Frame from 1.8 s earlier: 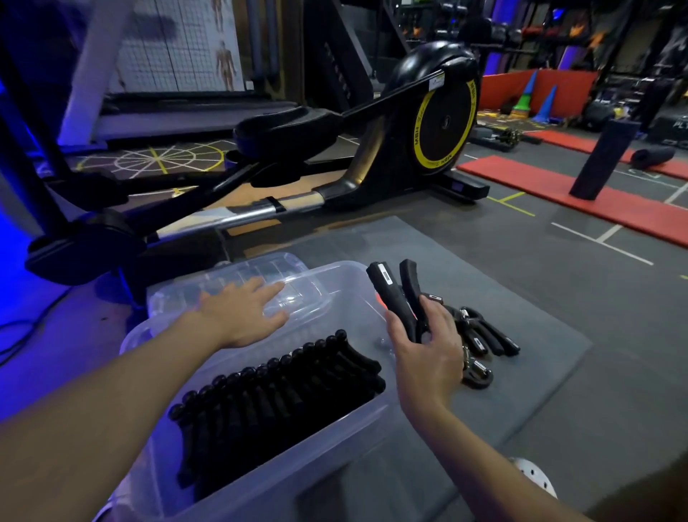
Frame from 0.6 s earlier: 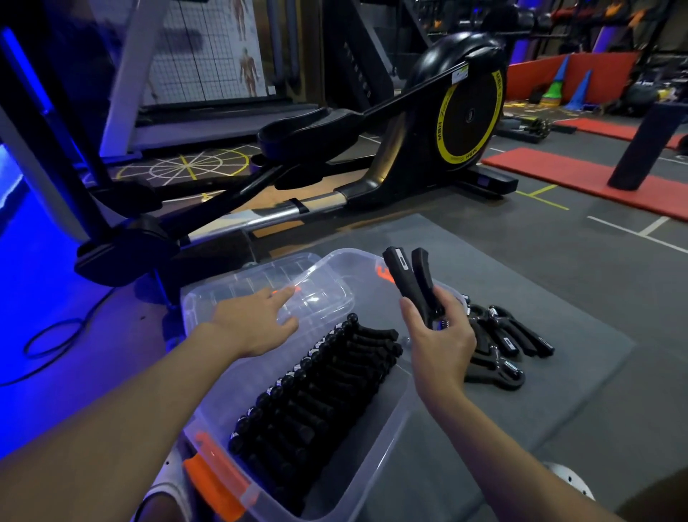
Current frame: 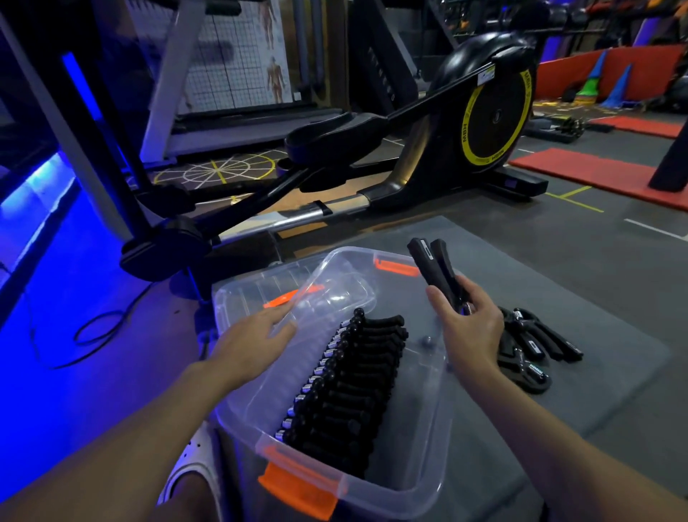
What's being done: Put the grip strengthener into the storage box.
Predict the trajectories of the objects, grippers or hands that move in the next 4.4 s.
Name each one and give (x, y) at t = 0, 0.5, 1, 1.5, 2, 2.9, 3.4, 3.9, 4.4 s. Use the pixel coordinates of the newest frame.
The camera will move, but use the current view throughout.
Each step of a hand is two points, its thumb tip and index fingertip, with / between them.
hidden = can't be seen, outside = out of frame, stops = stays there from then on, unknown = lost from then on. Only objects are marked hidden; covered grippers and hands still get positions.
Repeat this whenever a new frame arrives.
clear plastic storage box with orange latches: (344, 382) (354, 377) (373, 375) (372, 362) stops
black grip strengthener: (443, 278) (416, 276) (421, 266) (392, 291) (387, 288) (389, 302) (385, 314) (392, 333) (387, 343)
left hand: (298, 322)/(307, 290) (303, 344)/(285, 311) (310, 328)/(287, 342) (357, 274)/(367, 244) (385, 277)/(387, 266) (379, 282)/(384, 245) (384, 299)/(385, 290) (392, 318)/(388, 310) (382, 319)/(380, 314)
right hand: (432, 288)/(447, 272) (409, 289)/(420, 274) (414, 281)/(426, 262) (396, 320)/(397, 261) (394, 315)/(402, 240) (391, 320)/(383, 281) (445, 351)/(428, 285) (454, 346)/(424, 273) (455, 344)/(424, 272)

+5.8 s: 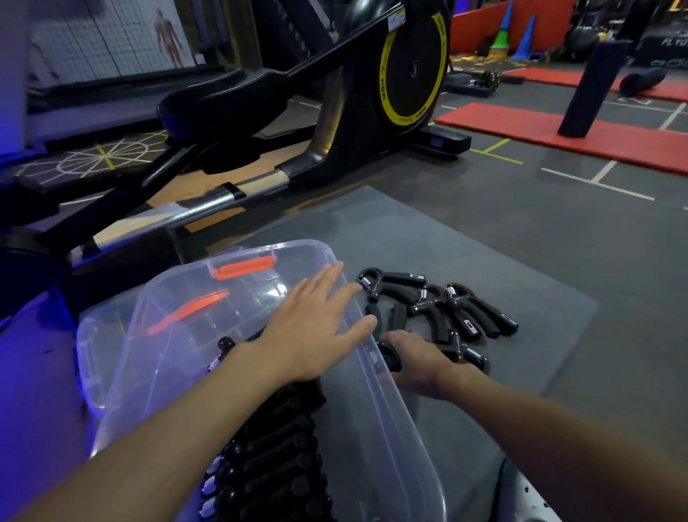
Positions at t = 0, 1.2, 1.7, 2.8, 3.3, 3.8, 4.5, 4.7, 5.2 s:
black grip strengthener: (387, 342) (400, 259) (277, 276) (238, 348) (306, 342) (319, 360) (318, 358) (317, 373) (317, 373)
left hand: (373, 317)/(361, 280) (352, 282)/(361, 238) (281, 279)/(296, 253) (271, 304)/(269, 289) (315, 313)/(299, 312) (315, 334)/(303, 324) (307, 330)/(303, 325) (319, 310)/(317, 304) (381, 330)/(363, 277)
right hand: (374, 376)/(380, 337) (397, 288)/(402, 248) (326, 299)/(320, 237) (323, 332)/(315, 274) (383, 381)/(347, 287) (381, 381)/(342, 283) (382, 384)/(346, 287) (382, 384)/(347, 287) (410, 349)/(418, 311)

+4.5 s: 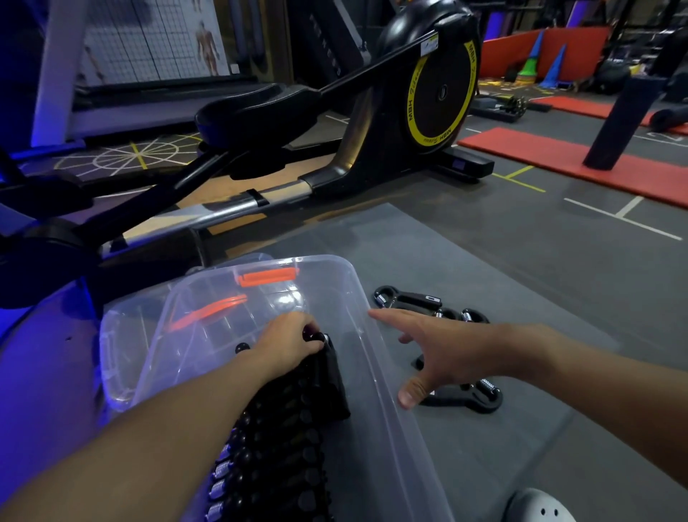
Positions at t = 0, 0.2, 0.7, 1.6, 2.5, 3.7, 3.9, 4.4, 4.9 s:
black grip strengthener: (332, 373) (332, 388) stops
black grip strengthener: (468, 395) (468, 395) (468, 395) (447, 388) (451, 378) (398, 327) (384, 338) (359, 380) (329, 446)
left hand: (322, 344)/(318, 338) (336, 325)/(335, 319) (400, 352)/(384, 298) (402, 354)/(390, 294) (399, 346)/(393, 306) (378, 327)/(375, 304) (374, 294)/(373, 281) (352, 334)/(359, 320) (325, 400)/(317, 384)
right hand: (398, 407)/(367, 306) (397, 407)/(368, 306) (424, 374)/(434, 336) (428, 407)/(449, 370) (440, 414)/(450, 359) (400, 324)/(408, 306) (391, 337)/(392, 315) (375, 362)/(374, 303) (400, 447)/(376, 334)

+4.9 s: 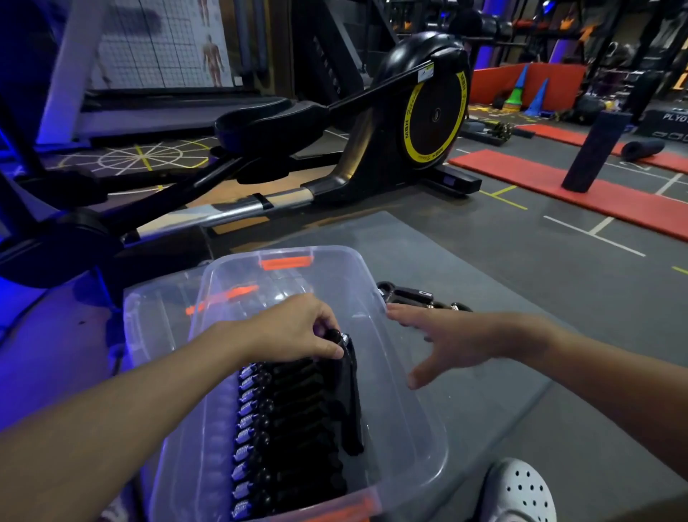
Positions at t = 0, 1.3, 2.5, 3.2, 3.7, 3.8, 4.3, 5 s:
black grip strengthener: (346, 387) (343, 431) (342, 438) stops
black grip strengthener: (481, 324) (481, 324) (481, 324) (477, 326) (463, 301) (452, 284) (394, 260) (349, 307)
left hand: (343, 352)/(335, 341) (337, 400)/(333, 385) (407, 325)/(400, 307) (408, 319)/(403, 309) (413, 315)/(404, 303) (410, 308)/(405, 294) (381, 255)/(379, 233) (344, 272)/(337, 270)
right hand: (404, 387)/(383, 306) (407, 384)/(384, 303) (451, 361)/(469, 344) (466, 340)/(491, 326) (456, 319)/(479, 302) (447, 303)/(469, 285) (399, 277)/(420, 258) (358, 305)/(362, 300)

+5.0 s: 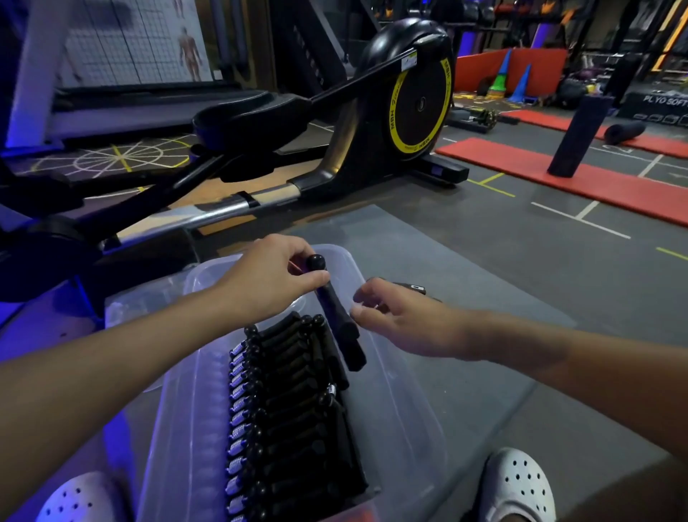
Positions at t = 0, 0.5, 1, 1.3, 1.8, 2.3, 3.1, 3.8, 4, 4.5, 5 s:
black grip strengthener: (337, 312) (348, 381) (352, 424) (352, 427) (359, 433) stops
black grip strengthener: (437, 321) (437, 321) (437, 321) (437, 321) (437, 321) (437, 321) (437, 321) (432, 322) (435, 333) (438, 308) (346, 268)
left hand: (330, 274)/(323, 272) (348, 344)/(338, 340) (354, 397)/(338, 393) (340, 395)/(331, 390) (346, 402)/(340, 392) (347, 401)/(338, 391) (396, 335)/(375, 279) (397, 339)/(377, 282) (398, 340)/(375, 284) (377, 315)/(371, 289) (312, 247)/(302, 237)
right hand: (346, 309)/(351, 302) (406, 392)/(365, 308) (411, 400)/(369, 307) (411, 401)/(369, 308) (412, 400)/(369, 309) (411, 400)/(369, 309) (428, 352)/(441, 339) (423, 349)/(447, 322) (421, 364)/(449, 338) (431, 344)/(451, 313) (348, 328)/(361, 259)

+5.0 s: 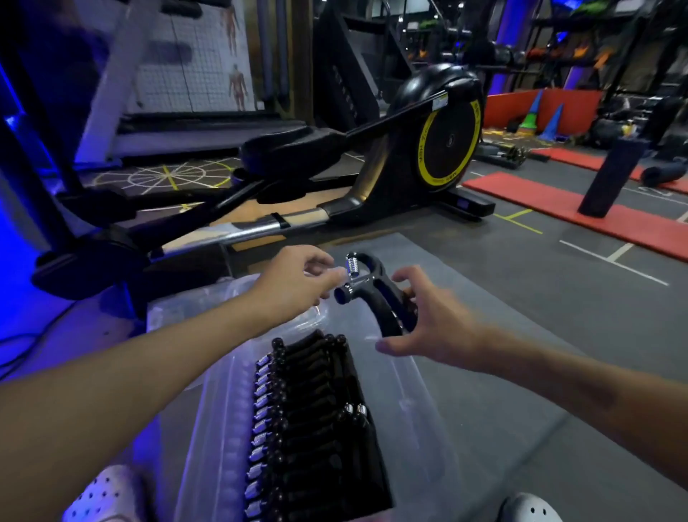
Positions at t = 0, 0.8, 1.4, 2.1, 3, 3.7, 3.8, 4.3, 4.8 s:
black grip strengthener: (376, 293) (284, 330) (301, 356) (312, 357) (312, 364) (329, 369) stops
left hand: (346, 272)/(337, 262) (275, 292)/(285, 288) (252, 340)/(259, 324) (241, 344)/(249, 334) (242, 344)/(249, 339) (289, 324)/(291, 318) (316, 314)/(316, 310) (411, 326)/(400, 295) (408, 324)/(397, 288)
right hand: (374, 347)/(389, 286) (304, 336)/(299, 296) (315, 356)/(304, 328) (326, 360)/(332, 347) (306, 406)/(322, 330) (323, 336)/(335, 293) (348, 318)/(357, 284) (427, 327)/(438, 312) (414, 332)/(434, 307)

